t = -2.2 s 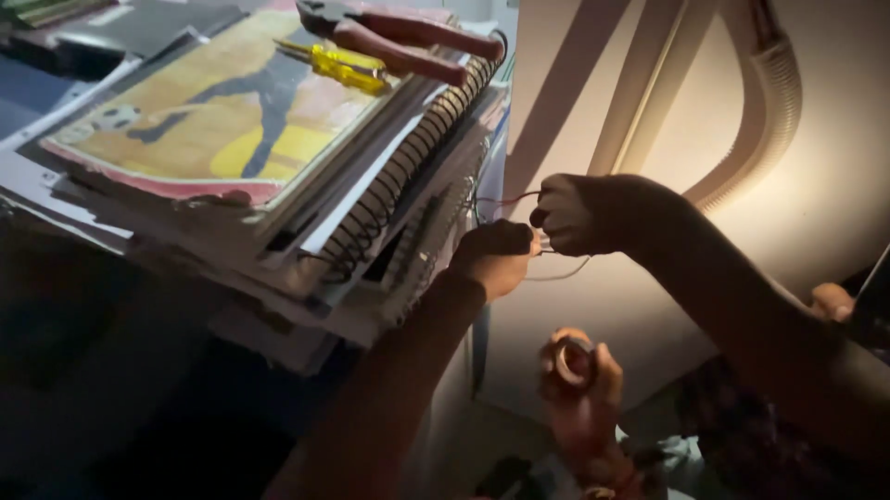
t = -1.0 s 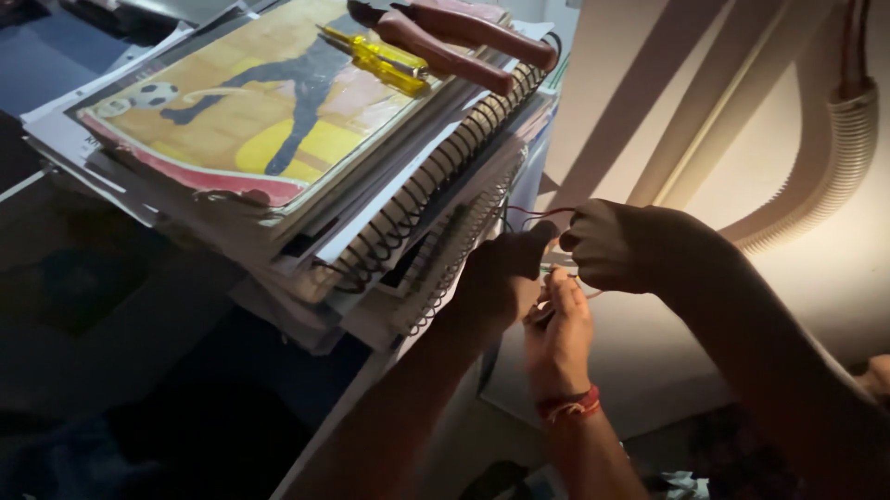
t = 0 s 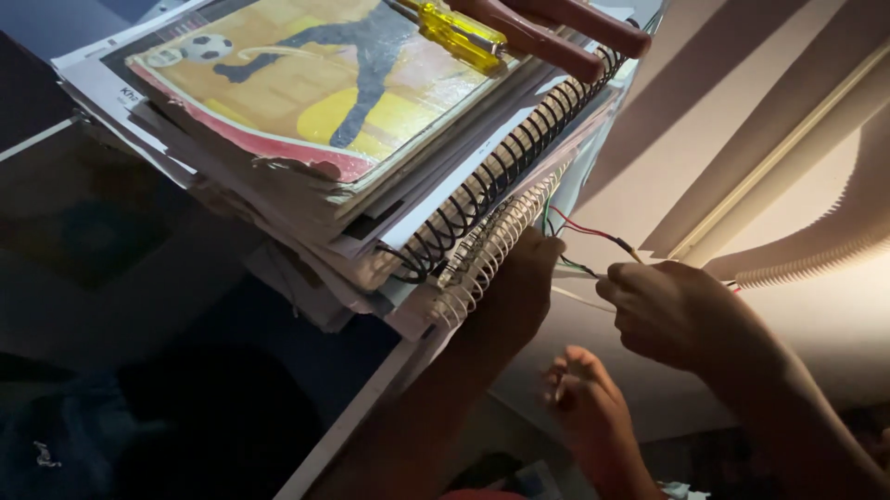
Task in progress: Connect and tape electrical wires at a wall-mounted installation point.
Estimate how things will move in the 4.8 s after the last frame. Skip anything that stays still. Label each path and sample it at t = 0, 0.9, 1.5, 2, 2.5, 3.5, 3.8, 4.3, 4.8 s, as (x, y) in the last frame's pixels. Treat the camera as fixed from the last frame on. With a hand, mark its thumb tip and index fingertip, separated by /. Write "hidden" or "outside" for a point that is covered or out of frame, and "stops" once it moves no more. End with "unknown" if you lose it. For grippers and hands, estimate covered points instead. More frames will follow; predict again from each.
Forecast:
roll of black electrical tape: (563, 389) (677, 437) (687, 311) (661, 271) (658, 268) (659, 269) (632, 274) (591, 281) (590, 290)
bunch of red, black and green wires: (587, 269) (615, 273) (609, 266) (615, 241) (613, 242) (619, 240) (622, 238) (621, 246) (626, 250)
left hand: (548, 264)/(560, 253) (572, 257)/(582, 254) (568, 257)/(580, 245) (583, 232)/(591, 219) (583, 228)/(587, 221) (595, 233)/(589, 225) (598, 233)/(591, 225) (594, 235)/(590, 232) (601, 235)/(597, 231)
right hand: (648, 305)/(667, 314) (670, 458)/(658, 431) (652, 298)/(657, 277) (635, 251)/(643, 246) (632, 250)/(641, 243) (633, 255)/(639, 246) (619, 297)/(622, 291) (609, 252)/(600, 253) (610, 259)/(601, 259)

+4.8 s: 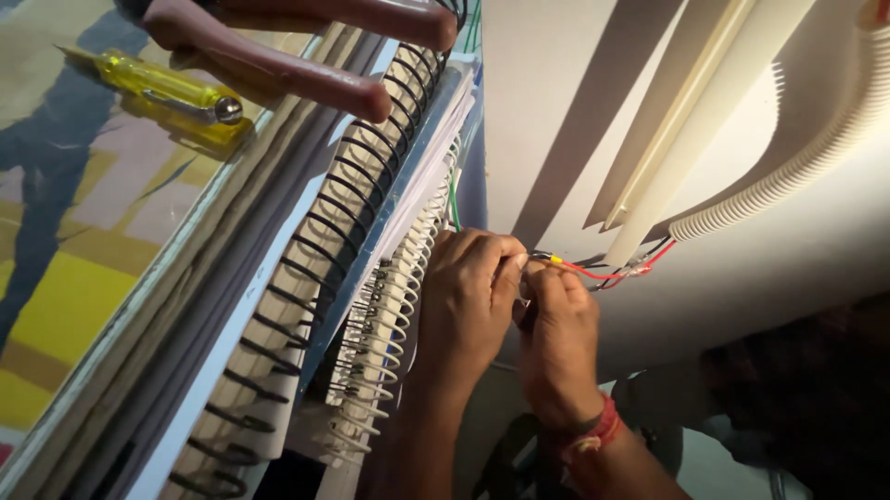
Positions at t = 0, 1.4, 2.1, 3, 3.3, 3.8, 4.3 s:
roll of black electrical tape: (526, 312) (529, 304) (545, 319) (537, 312) (546, 319) (541, 316) (551, 322)
right hand: (541, 268)/(531, 272) (540, 259)/(538, 266) (552, 263)/(540, 263) (543, 264)/(542, 269) (549, 266)/(543, 270) (543, 269)/(541, 273) (557, 269)/(549, 271)

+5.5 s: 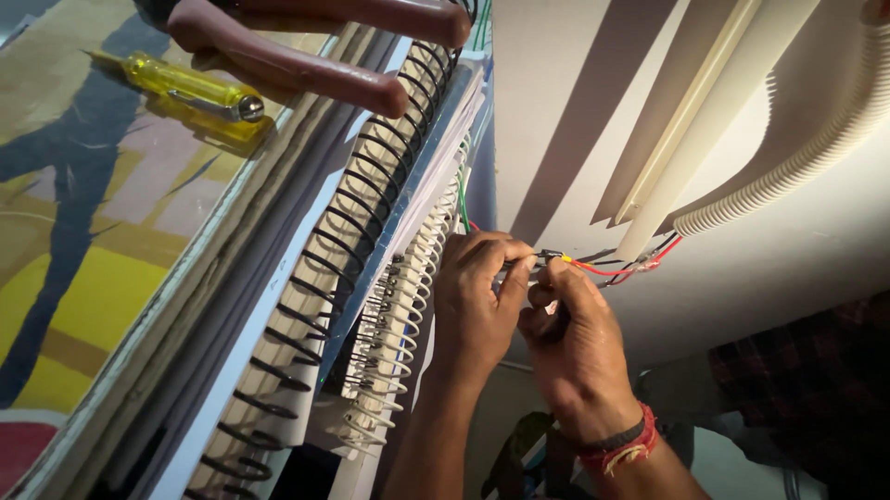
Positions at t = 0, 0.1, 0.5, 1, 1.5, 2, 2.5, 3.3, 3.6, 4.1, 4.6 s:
roll of black electrical tape: (553, 319) (553, 320) (550, 320) (535, 317) (537, 322) (538, 308) (529, 301) (535, 304) (531, 304) (533, 313) (523, 301)
right hand: (561, 264)/(556, 272) (559, 266)/(557, 274) (555, 267)/(554, 273) (545, 269)/(537, 273) (545, 269)/(522, 262) (552, 259)/(537, 261) (538, 261)/(512, 258) (546, 260)/(537, 264) (540, 259)/(532, 263) (546, 263)/(535, 261) (537, 258)/(525, 255)

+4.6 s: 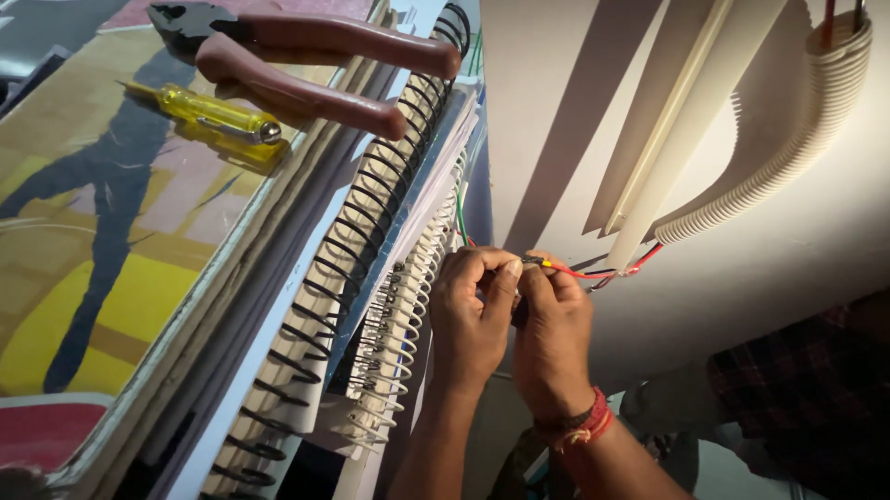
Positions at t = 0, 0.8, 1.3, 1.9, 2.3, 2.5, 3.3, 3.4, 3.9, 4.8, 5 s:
roll of black electrical tape: (519, 308) (526, 307) (557, 313) (600, 320) (591, 308) (587, 301) (610, 303) (578, 309) (581, 321) (568, 300) (592, 314)
bunch of red, black and green wires: (547, 264) (552, 274) (559, 290) (523, 296) (527, 291) (525, 293) (525, 293) (528, 293) (519, 289) (520, 288) (529, 290)
left hand: (515, 262)/(512, 262) (516, 269)/(513, 268) (506, 289)/(510, 283) (497, 289)/(502, 284) (485, 292)/(500, 282) (501, 286)/(500, 273) (501, 279)/(496, 272) (500, 280)/(496, 269) (500, 283)/(499, 273) (499, 281)/(500, 271) (502, 276)/(493, 270)
right hand: (531, 267)/(519, 264) (538, 267)/(539, 259) (617, 279)/(596, 283) (541, 287)/(531, 297) (542, 296)/(539, 307) (549, 299)/(548, 292) (575, 280)/(592, 254) (531, 303)/(555, 243) (530, 292)/(530, 273) (524, 304)/(537, 286) (538, 309)/(564, 271)

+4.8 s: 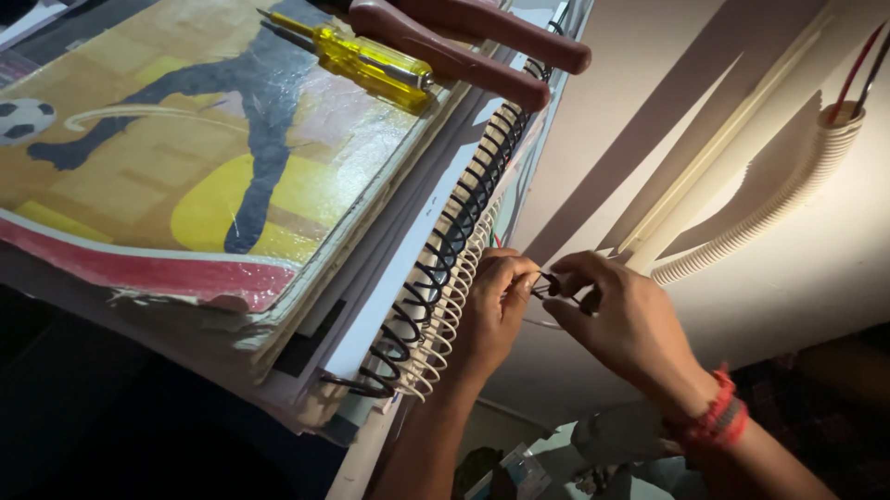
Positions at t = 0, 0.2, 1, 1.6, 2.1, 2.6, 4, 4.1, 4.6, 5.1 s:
roll of black electrical tape: (591, 301) (616, 313) (594, 327) (579, 288) (597, 309) (622, 273) (575, 280) (575, 283) (601, 282) (573, 283)
right hand: (552, 300)/(562, 287) (567, 305)/(595, 273) (554, 326)/(552, 306) (567, 281)/(568, 266) (563, 274)/(555, 269) (578, 270)/(595, 228) (551, 273)/(556, 258) (552, 271)/(553, 256) (552, 276)/(559, 245) (554, 274)/(555, 259)

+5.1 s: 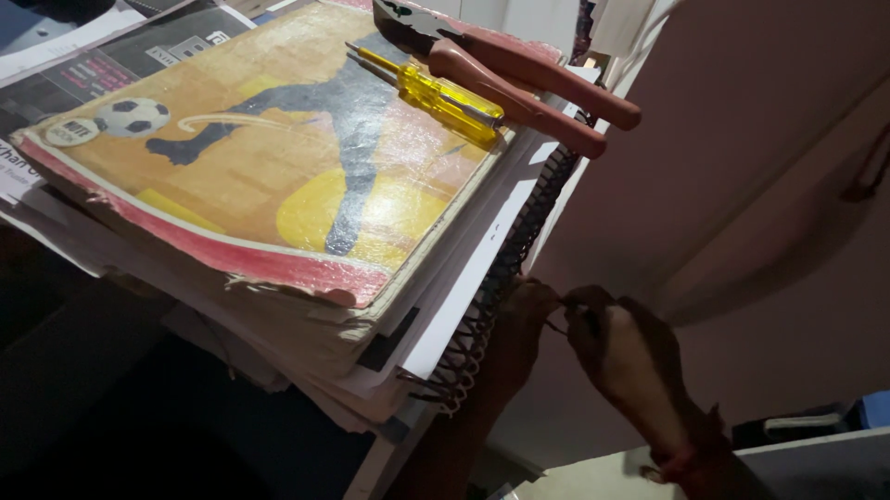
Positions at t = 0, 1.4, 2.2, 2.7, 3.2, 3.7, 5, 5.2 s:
roll of black electrical tape: (590, 325) (654, 301) (669, 373) (677, 398) (626, 378) (638, 345) (716, 434) (703, 445)
bunch of red, black and green wires: (558, 314) (583, 316) (584, 336) (579, 333) (570, 327) (572, 324) (592, 315) (594, 318)
right hand: (573, 314)/(574, 300) (620, 284)/(637, 258) (630, 349)/(647, 355) (649, 379)/(644, 381) (604, 355)/(609, 345) (598, 331)/(606, 324) (693, 404)/(702, 383) (663, 397)/(672, 403)

